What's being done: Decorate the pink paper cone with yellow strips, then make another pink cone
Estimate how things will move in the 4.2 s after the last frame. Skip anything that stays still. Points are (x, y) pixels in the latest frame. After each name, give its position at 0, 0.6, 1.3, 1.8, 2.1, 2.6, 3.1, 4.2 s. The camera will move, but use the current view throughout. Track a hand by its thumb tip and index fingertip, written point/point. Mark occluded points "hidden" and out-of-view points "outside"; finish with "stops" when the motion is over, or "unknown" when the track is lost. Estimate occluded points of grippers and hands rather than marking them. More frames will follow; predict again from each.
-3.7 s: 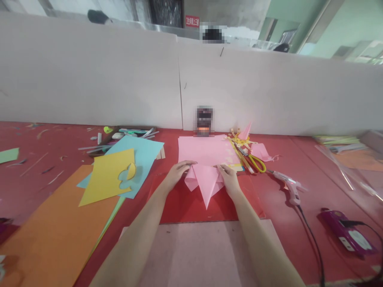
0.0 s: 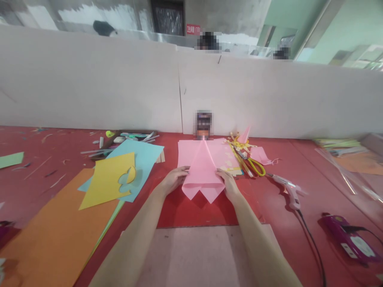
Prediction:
folded pink paper cone: (203, 174) (203, 186) (204, 190) (203, 187) (203, 185) (202, 178) (202, 174) (202, 173)
left hand: (189, 174)/(194, 169) (198, 180)/(197, 184) (200, 187)/(203, 182) (198, 184)/(201, 178) (198, 181)/(201, 179) (193, 174)/(194, 169) (190, 172)/(193, 168) (190, 172)/(194, 171)
right hand: (216, 173)/(214, 172) (207, 181)/(204, 179) (205, 186)/(203, 179) (203, 184)/(203, 178) (205, 181)/(203, 177) (212, 172)/(210, 171) (215, 170)/(211, 170) (251, 167)/(251, 163)

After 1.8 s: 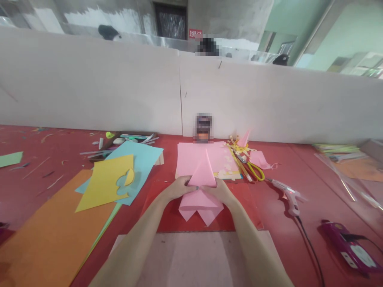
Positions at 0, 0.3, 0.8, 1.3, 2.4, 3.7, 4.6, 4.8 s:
folded pink paper cone: (202, 191) (202, 189) (201, 181) (201, 178) (201, 177) (201, 176) (197, 174) (199, 170)
scissors with yellow and red handles: (248, 167) (248, 167) (248, 167) (248, 167) (246, 165) hidden (232, 172) (234, 173)
left hand: (197, 188)/(200, 182) (197, 185)/(200, 182) (192, 177)/(193, 173) (190, 175)/(192, 171) (189, 175)/(193, 174) (191, 173)/(194, 172) (183, 165)/(192, 172) (193, 172)/(194, 172)
right hand: (202, 188)/(202, 181) (204, 185)/(202, 180) (212, 175)/(209, 175) (214, 174)/(211, 174) (251, 172)/(251, 167) unknown

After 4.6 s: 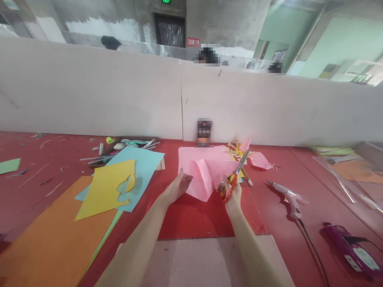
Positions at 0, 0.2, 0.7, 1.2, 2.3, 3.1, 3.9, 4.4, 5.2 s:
folded pink paper cone: (199, 179) (201, 174) (192, 157) (190, 145) (207, 148) stops
scissors with yellow and red handles: (235, 176) (236, 177) (230, 174) (211, 184) (211, 187) stops
left hand: (185, 170)/(194, 176) (195, 176)/(196, 176) (194, 162)/(185, 165) (178, 149)/(172, 157) (192, 154)/(184, 162) stops
right hand: (224, 176)/(227, 180) (224, 177)/(228, 180) (221, 178)/(222, 181) (204, 189)/(206, 192) (206, 191)/(203, 197) stops

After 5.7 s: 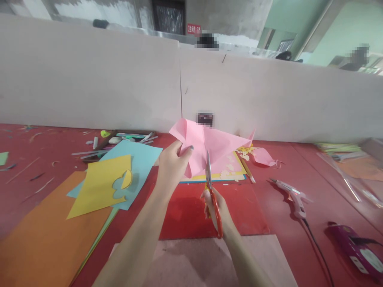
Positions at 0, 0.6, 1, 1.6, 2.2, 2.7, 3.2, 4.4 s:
folded pink paper cone: (206, 143) (206, 144) (205, 144) (205, 144) (204, 144) (205, 145) hidden (212, 151)

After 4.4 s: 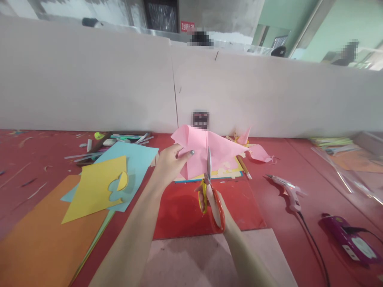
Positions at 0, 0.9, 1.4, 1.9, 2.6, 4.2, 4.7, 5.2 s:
folded pink paper cone: (208, 150) (206, 151) (207, 152) (207, 151) (207, 151) (213, 161) stops
left hand: (192, 153)/(184, 159) (191, 153)/(184, 158) (192, 154)/(174, 160) (192, 154)/(174, 159) (192, 154)/(173, 159) (198, 162)/(182, 167) (199, 163)/(188, 168) (198, 164)/(183, 167)

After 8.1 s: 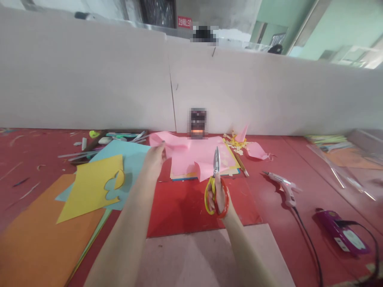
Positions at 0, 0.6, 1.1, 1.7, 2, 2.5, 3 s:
folded pink paper cone: (209, 168) (209, 168) (213, 169) (211, 156) (213, 158) (215, 179) (201, 188)
scissors with yellow and red handles: (217, 180) (219, 173) (245, 169) (241, 171) (243, 173) stops
left hand: (166, 143)/(168, 146) (208, 176)/(205, 165) (201, 168)/(204, 164) (198, 161)/(199, 164) (204, 164)/(202, 166) (202, 182)/(208, 182) (201, 162)/(200, 164)
right hand: (217, 176)/(209, 190) (217, 180)/(218, 182) (242, 176)/(247, 174) (240, 177)/(242, 174) (233, 169)/(228, 167) (218, 175)/(215, 170) (202, 185)/(200, 171)

